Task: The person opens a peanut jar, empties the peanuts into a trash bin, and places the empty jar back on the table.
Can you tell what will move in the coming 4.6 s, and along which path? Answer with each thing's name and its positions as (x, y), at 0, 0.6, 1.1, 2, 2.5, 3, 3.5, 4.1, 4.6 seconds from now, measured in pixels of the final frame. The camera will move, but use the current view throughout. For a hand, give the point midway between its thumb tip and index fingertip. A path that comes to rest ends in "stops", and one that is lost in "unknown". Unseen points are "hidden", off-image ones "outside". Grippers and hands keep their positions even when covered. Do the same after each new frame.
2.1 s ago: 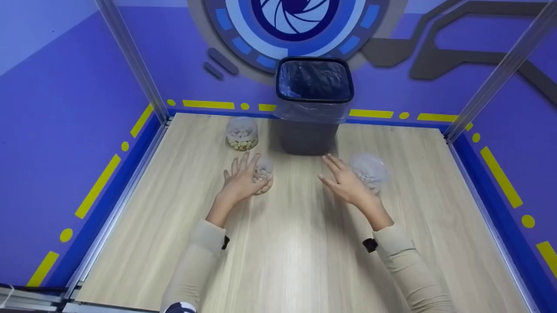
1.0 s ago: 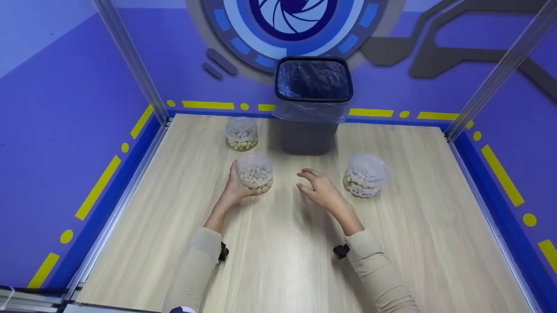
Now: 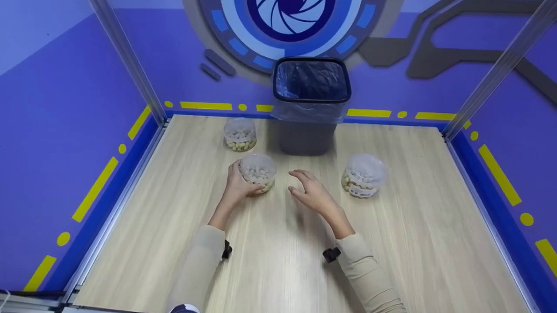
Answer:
clear plastic peanut jar: (258, 176) (260, 174) (275, 173) (282, 176) (280, 175) (280, 176) (286, 179) (293, 180) (295, 177)
round translucent jar lid: (259, 167) (264, 168) (281, 169) (294, 172) (291, 173) (290, 174) (295, 178) (302, 180) (305, 175)
left hand: (256, 175) (262, 174) (278, 178) (287, 184) (289, 183) (289, 180) (295, 181) stops
right hand: (293, 183) (290, 182) (293, 172) (295, 171) (291, 173) (291, 174) (295, 180) (302, 181) (308, 172)

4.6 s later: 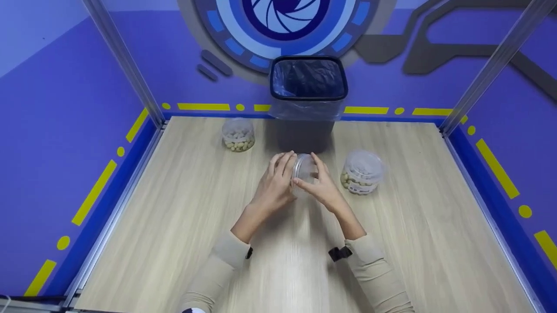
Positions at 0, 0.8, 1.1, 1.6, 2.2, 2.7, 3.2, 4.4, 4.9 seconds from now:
clear plastic peanut jar: (293, 175) (296, 173) (295, 173) (292, 176) (293, 178) (285, 176) (270, 175) (265, 176) (264, 177)
round translucent jar lid: (304, 173) (307, 172) (307, 171) (304, 174) (306, 176) (315, 174) (309, 177) (295, 178) (290, 178)
left hand: (298, 178) (297, 178) (296, 176) (296, 179) (299, 182) (285, 181) (270, 181) (265, 181) (264, 181)
right hand: (307, 170) (309, 168) (308, 169) (303, 174) (304, 180) (313, 176) (310, 178) (300, 177) (298, 179)

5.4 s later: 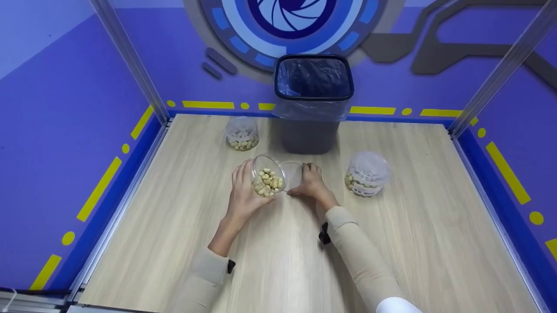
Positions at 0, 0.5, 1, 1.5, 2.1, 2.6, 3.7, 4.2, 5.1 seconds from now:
clear plastic peanut jar: (267, 177) (266, 176) (268, 174) (275, 172) (276, 173) (281, 170) (284, 129) (294, 93) (297, 59)
left hand: (267, 182) (267, 180) (269, 179) (276, 177) (276, 178) (279, 176) (285, 134) (296, 99) (300, 63)
right hand: (299, 181) (303, 170) (335, 129) (355, 101) (350, 98) stops

